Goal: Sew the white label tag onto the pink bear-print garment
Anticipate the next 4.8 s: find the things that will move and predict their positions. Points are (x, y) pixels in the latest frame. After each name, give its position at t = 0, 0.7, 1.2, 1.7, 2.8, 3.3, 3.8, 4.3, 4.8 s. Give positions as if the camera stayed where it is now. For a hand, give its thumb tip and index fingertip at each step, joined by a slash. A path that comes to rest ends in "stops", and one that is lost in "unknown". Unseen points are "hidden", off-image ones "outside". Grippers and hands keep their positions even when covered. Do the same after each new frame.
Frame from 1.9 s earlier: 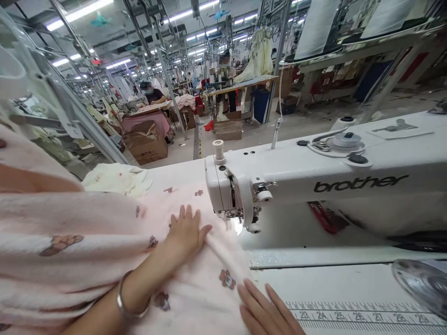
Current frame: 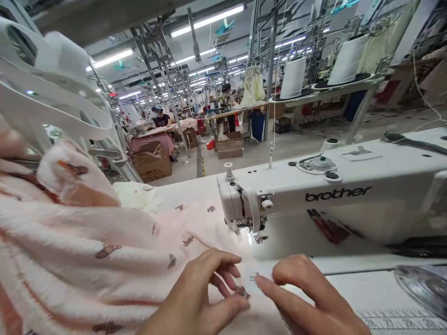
pink bear-print garment: (119, 261) (119, 261) (138, 256) (143, 252) (150, 251) (149, 251) stops
white label tag: hidden (249, 278) (232, 248) (235, 243) (244, 258) (244, 258) (245, 258) (246, 259) hidden
left hand: (245, 298)/(248, 279) (251, 269)/(243, 276) (226, 245)/(226, 249) (230, 242)/(231, 246) (240, 252)/(239, 258) (239, 252)/(239, 258) (244, 297)/(250, 264) stops

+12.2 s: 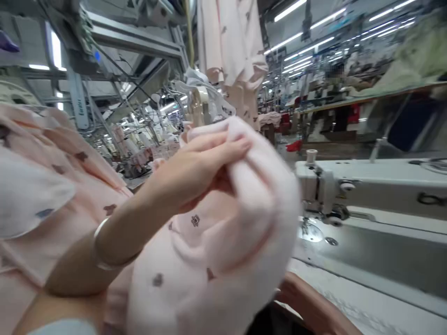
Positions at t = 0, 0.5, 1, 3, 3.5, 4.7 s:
pink bear-print garment: (217, 242) (308, 254) (209, 206) (215, 195) (215, 195) (224, 197)
white label tag: hidden hidden hidden (297, 242) (294, 239) (308, 241)
right hand: (304, 324)/(266, 269) outside (333, 278)/(326, 258) (304, 234)/(301, 245) (309, 239)/(306, 246) (327, 261)/(317, 246)

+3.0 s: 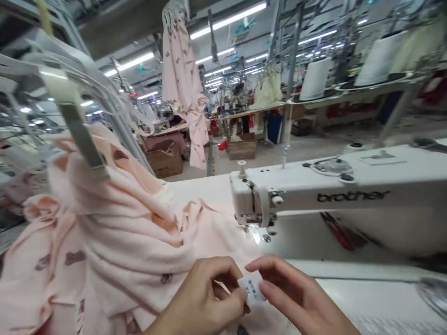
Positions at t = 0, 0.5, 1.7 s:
pink bear-print garment: (143, 247) (143, 247) (164, 234)
white label tag: (252, 288) (247, 276) (253, 252)
left hand: (248, 295)/(246, 300) (243, 261)/(236, 269) (249, 247)/(247, 251)
right hand: (257, 277)/(256, 286) (260, 271)/(258, 277) (272, 271)/(261, 256)

